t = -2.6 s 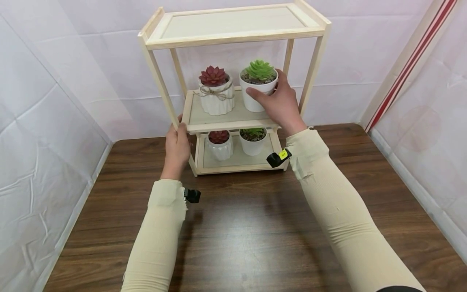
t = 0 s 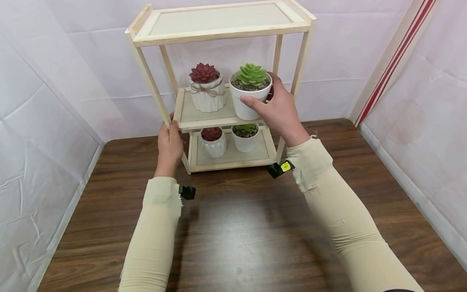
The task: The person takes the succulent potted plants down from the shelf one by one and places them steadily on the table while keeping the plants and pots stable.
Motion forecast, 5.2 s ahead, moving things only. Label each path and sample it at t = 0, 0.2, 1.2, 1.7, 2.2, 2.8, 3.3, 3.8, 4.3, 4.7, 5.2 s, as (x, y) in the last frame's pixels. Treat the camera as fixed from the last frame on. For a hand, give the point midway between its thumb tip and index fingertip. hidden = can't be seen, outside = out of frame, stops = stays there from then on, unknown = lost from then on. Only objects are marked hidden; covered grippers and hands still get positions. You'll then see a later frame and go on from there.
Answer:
green succulent in white pot: (250, 91) (250, 92) (249, 100) (246, 104) (245, 109) (246, 117) (253, 123) (256, 130) (263, 134) (267, 136) (274, 139)
right hand: (255, 85) (255, 86) (251, 95) (248, 99) (249, 104) (251, 112) (257, 118) (261, 127) (265, 130) (272, 133) (279, 135)

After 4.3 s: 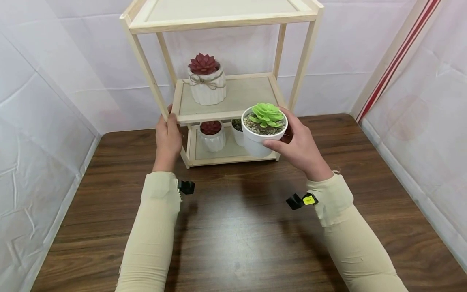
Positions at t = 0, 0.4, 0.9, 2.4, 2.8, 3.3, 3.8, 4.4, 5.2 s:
green succulent in white pot: (264, 129) (269, 132) (275, 135) (293, 140) (298, 141) (301, 143) (303, 144) (306, 143) (306, 140)
right hand: (267, 126) (274, 128) (280, 131) (297, 136) (302, 138) (305, 141) (307, 141) (309, 140) (310, 137)

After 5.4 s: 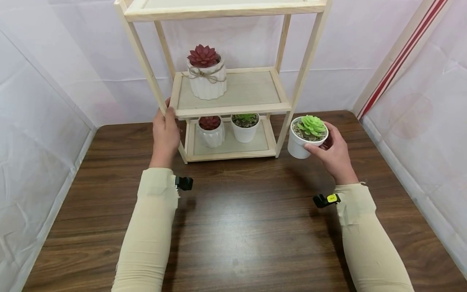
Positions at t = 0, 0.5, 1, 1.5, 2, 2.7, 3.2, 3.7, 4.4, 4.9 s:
green succulent in white pot: (307, 136) (306, 133) (305, 131) (304, 131) (303, 131) (301, 131) (299, 131) (296, 132) stops
right hand: (312, 134) (311, 130) (309, 129) (308, 128) (306, 129) (304, 129) (300, 128) (298, 130) (298, 133) (298, 134)

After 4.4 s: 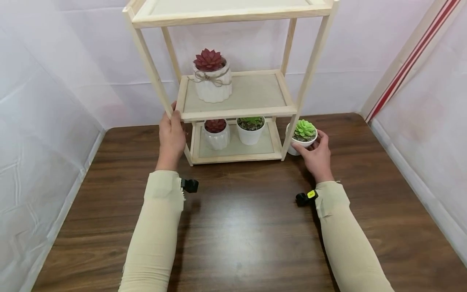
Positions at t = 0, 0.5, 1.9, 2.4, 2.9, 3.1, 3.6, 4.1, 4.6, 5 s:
right hand: (304, 136) (304, 137) (308, 139) (312, 140) stops

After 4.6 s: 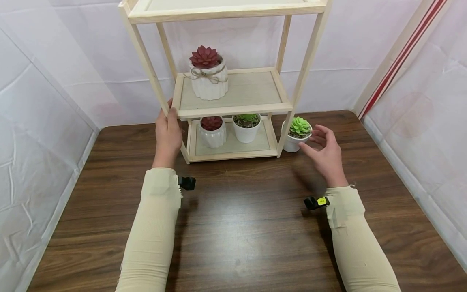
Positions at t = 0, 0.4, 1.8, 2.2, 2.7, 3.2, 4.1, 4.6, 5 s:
right hand: (307, 135) (307, 134) (304, 129) (303, 127) (297, 125) (293, 123) (289, 121) (286, 120) (283, 119)

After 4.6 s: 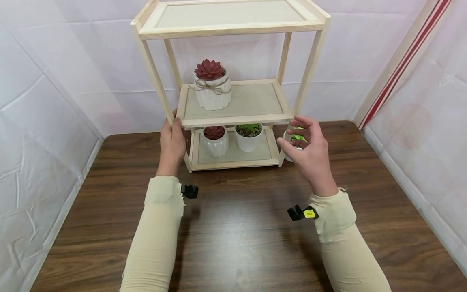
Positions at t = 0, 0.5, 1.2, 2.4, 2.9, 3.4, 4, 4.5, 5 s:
right hand: (287, 129) (285, 128) (281, 124) (275, 114) (271, 113) (268, 111) (266, 109) (263, 106) (259, 103)

